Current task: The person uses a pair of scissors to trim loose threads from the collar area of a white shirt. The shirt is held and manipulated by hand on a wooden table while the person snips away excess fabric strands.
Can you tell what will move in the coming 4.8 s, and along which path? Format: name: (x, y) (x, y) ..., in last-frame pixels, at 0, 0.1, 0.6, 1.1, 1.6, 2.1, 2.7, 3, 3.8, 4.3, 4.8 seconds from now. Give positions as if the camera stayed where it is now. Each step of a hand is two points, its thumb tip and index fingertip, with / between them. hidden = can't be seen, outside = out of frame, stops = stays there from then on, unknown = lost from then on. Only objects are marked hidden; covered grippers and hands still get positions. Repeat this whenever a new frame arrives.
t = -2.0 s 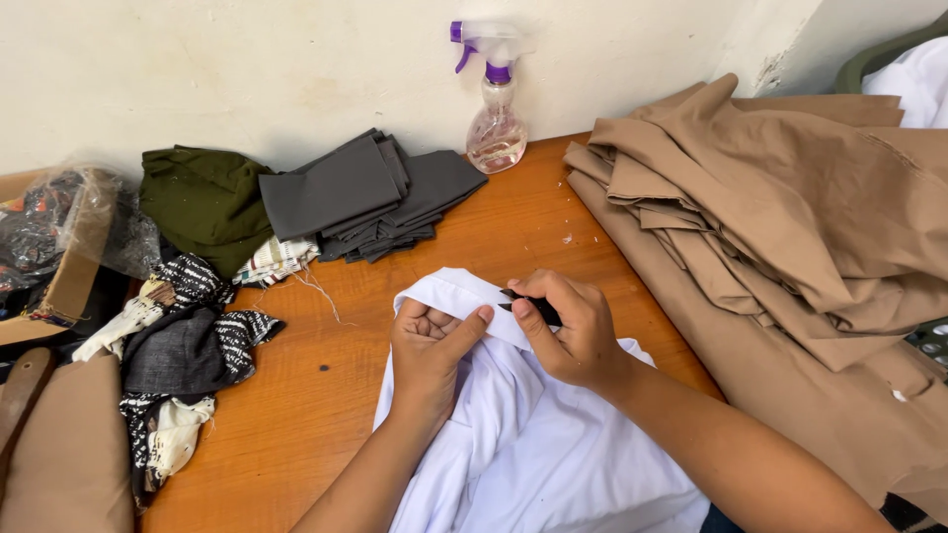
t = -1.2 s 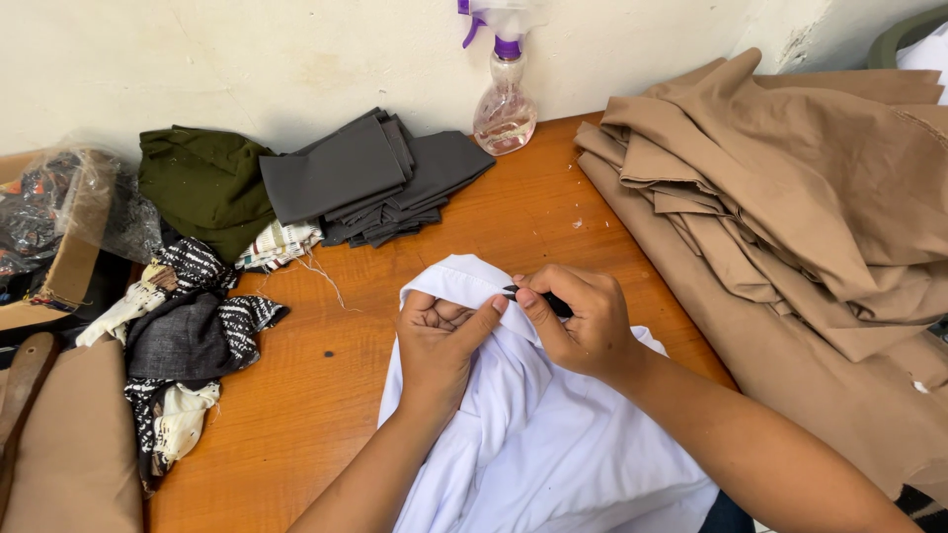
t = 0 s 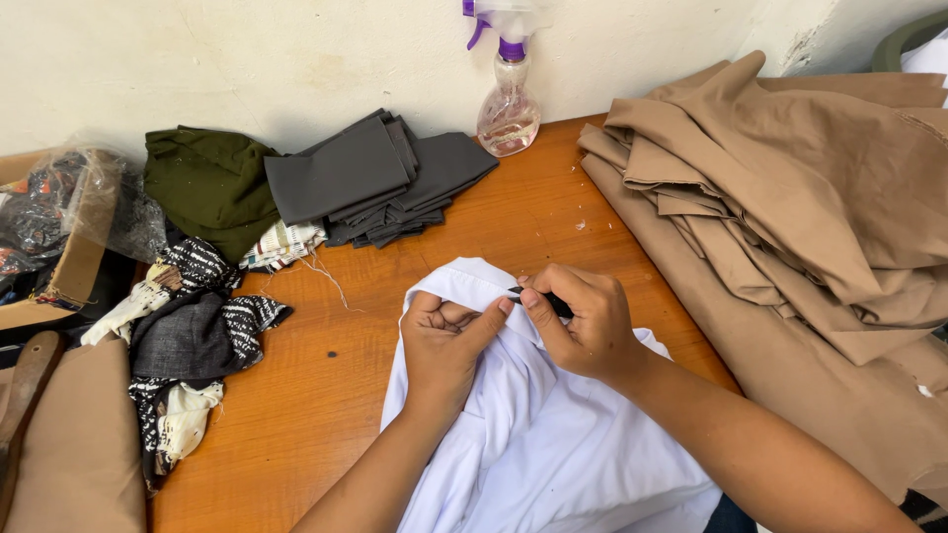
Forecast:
small black thread scissors: (547, 301) (546, 300) (549, 300) (550, 300) (552, 301) (550, 298) (557, 295) (562, 284) (637, 241) (570, 287) (550, 306)
left hand: (504, 304)/(475, 295) (504, 306)/(476, 298) (497, 311)/(474, 306) (501, 314)/(478, 308) (504, 310)/(479, 305) (502, 309)/(478, 304) (491, 289)/(475, 287) (494, 291)/(478, 287) (496, 301)/(479, 289) (506, 301)/(484, 289) (515, 314)/(487, 301)
right hand: (528, 285)/(537, 311) (528, 283)/(537, 309) (529, 282)/(539, 310) (527, 280)/(537, 309) (527, 280)/(538, 309) (532, 283)/(541, 308) (539, 283)/(534, 292) (569, 282)/(535, 274) (607, 212)/(625, 185) (583, 291)/(551, 279) (539, 293)/(521, 297)

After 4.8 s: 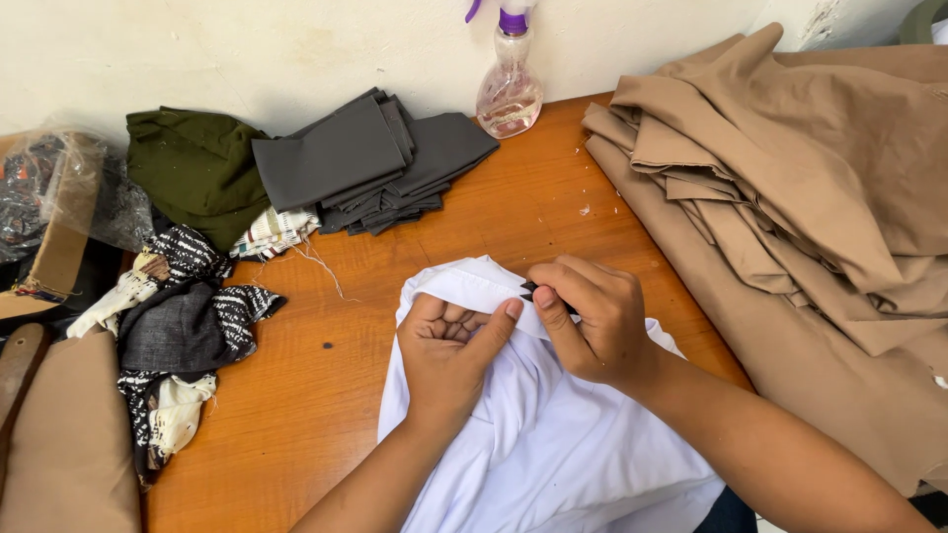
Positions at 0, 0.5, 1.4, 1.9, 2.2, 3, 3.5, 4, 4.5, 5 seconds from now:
small black thread scissors: (554, 298) (549, 299) (549, 296) (549, 296) (560, 298) (574, 279) (571, 292) (615, 249) (621, 222) (622, 221)
left hand: (516, 306)/(488, 292) (507, 312)/(484, 299) (505, 311)/(483, 298) (503, 315)/(484, 305) (510, 309)/(487, 298) (509, 300)/(488, 288) (507, 298)/(485, 281) (500, 298)/(477, 276) (458, 278)/(432, 259) (451, 275)/(419, 254)
right hand: (543, 284)/(524, 288) (540, 281)/(520, 290) (538, 279)/(524, 294) (538, 278)/(530, 297) (546, 272)/(528, 296) (530, 261)/(526, 258) (511, 278)/(508, 268) (594, 222)/(564, 249) (595, 203)/(583, 221) (606, 194)/(579, 229)

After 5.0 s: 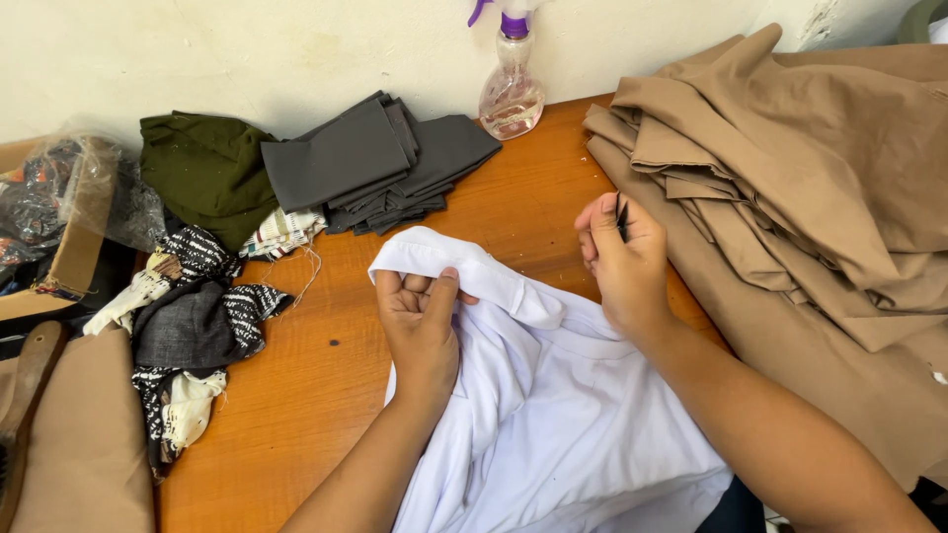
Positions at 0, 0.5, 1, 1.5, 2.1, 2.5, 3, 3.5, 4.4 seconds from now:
small black thread scissors: (622, 219) (578, 251) (584, 260) (560, 280) (555, 276) (576, 250) (556, 265) stops
left hand: (455, 272)/(424, 252) (504, 295)/(483, 269) (476, 287)/(467, 248) (458, 284)/(468, 243) (447, 270)/(383, 225) (468, 275)/(381, 225) (496, 274)/(485, 247) (497, 280)/(483, 256) (473, 263)/(477, 272)
right hand: (606, 193)/(580, 227) (543, 243)/(540, 255) (547, 233)/(537, 259) (497, 297)/(521, 261) (518, 321)/(522, 291) (531, 246)/(536, 255) (515, 275)/(517, 276) (521, 266)/(521, 270) (516, 262)/(515, 270)

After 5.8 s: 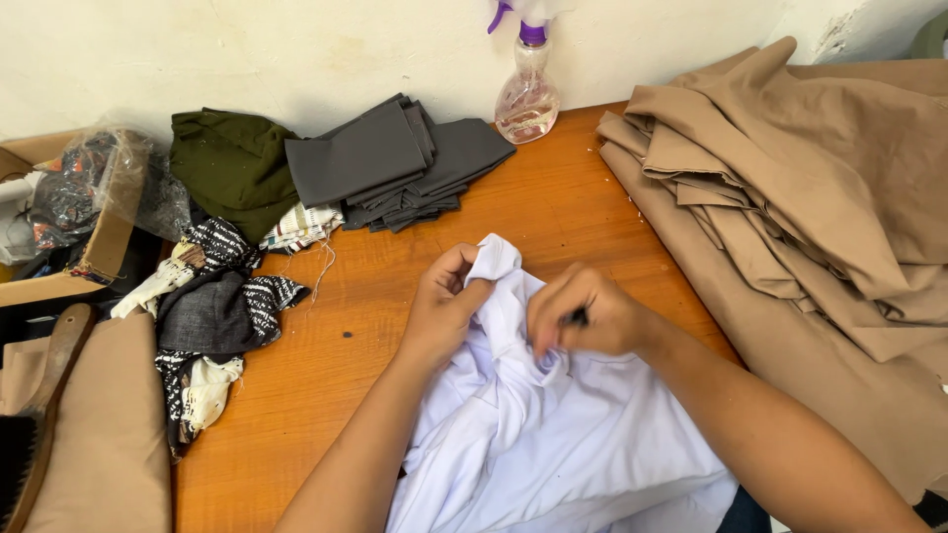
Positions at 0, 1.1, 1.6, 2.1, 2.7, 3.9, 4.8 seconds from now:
small black thread scissors: (575, 317) (590, 262) (607, 259) (600, 271) (584, 264) (598, 260) (598, 256)
left hand: (495, 279)/(495, 269) (451, 243)/(451, 251) (447, 248)/(444, 241) (412, 237)/(416, 239) (522, 287)/(522, 290) (476, 263)/(468, 247) (529, 305)/(537, 304)
right hand: (544, 349)/(541, 360) (553, 262)/(568, 266) (571, 276)/(569, 250) (568, 297)/(551, 268) (537, 286)/(536, 251) (558, 264)/(554, 262) (558, 237)/(559, 239)

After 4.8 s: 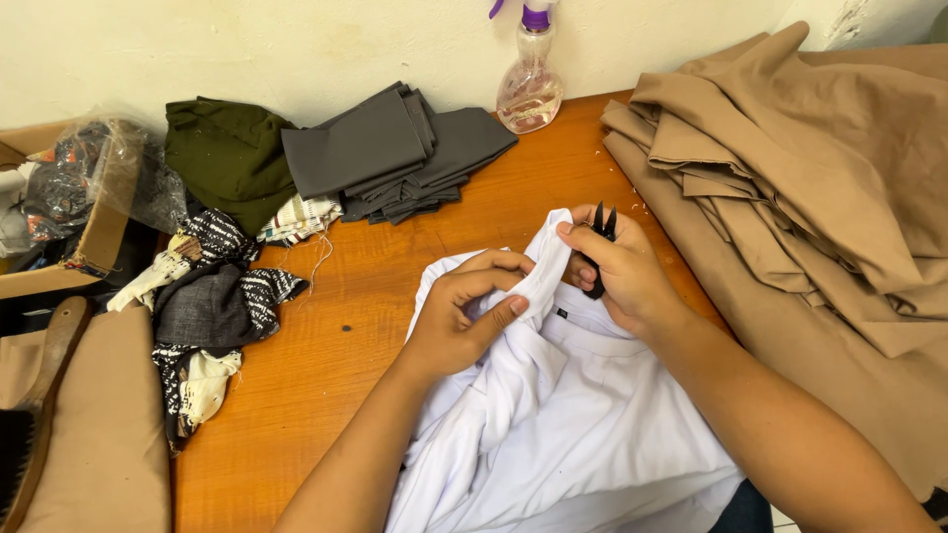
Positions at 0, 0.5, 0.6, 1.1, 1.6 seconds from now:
small black thread scissors: (600, 247) (597, 271) (593, 277) (590, 261) (582, 275)
left hand: (529, 298)/(537, 298) (522, 287)/(537, 294) (522, 286)/(536, 293) (518, 279)/(532, 285) (489, 272)/(520, 280)
right hand: (559, 229)/(560, 230) (534, 290)/(542, 270) (529, 292)/(533, 276) (549, 249)/(538, 266) (524, 291)/(525, 275)

